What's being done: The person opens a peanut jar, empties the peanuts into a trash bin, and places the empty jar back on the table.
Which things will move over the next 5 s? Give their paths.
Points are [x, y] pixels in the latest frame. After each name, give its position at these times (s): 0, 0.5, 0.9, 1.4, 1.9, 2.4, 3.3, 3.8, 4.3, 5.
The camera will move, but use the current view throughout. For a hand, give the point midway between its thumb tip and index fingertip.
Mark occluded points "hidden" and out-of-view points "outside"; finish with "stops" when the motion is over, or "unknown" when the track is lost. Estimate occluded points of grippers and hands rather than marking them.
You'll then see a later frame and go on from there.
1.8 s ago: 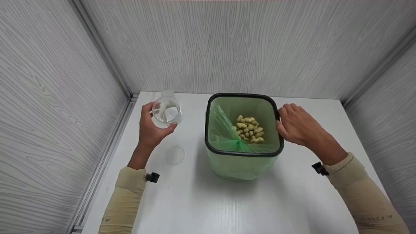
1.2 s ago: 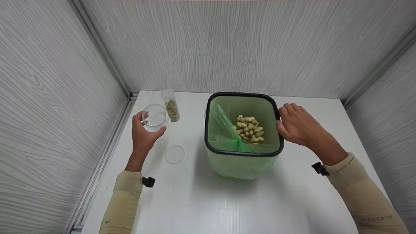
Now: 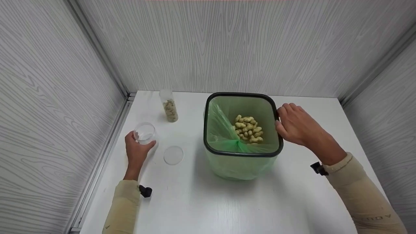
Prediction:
left hand: [143, 133] [143, 136] [144, 138] [144, 138] [144, 138] [145, 137] [145, 129] [148, 121] [155, 112] [162, 104]

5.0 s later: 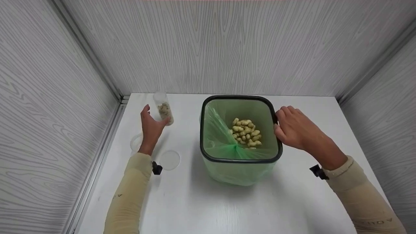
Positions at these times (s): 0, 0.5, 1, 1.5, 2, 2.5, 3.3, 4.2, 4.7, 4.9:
tall clear peanut jar: [164, 110] [164, 110] [163, 110] [163, 109] [164, 115] [166, 118] [170, 120] [178, 121] [184, 123] [187, 123]
small translucent screw cap: [159, 96] [159, 96] [159, 97] [159, 98] [160, 101] [163, 102] [171, 105] [185, 111] [193, 115] [197, 116]
left hand: [157, 108] [159, 103] [161, 98] [160, 98] [161, 102] [164, 103] [171, 107] [180, 112] [187, 115] [190, 115]

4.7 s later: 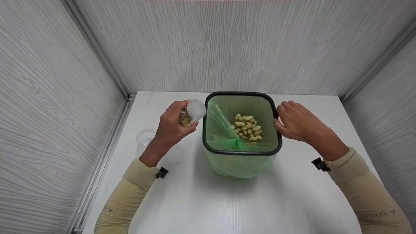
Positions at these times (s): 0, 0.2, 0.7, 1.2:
tall clear peanut jar: [188, 118] [190, 117] [196, 120] [199, 122]
small translucent screw cap: [196, 109] [200, 110] [210, 113] [218, 118]
left hand: [191, 109] [194, 109] [202, 112] [209, 116]

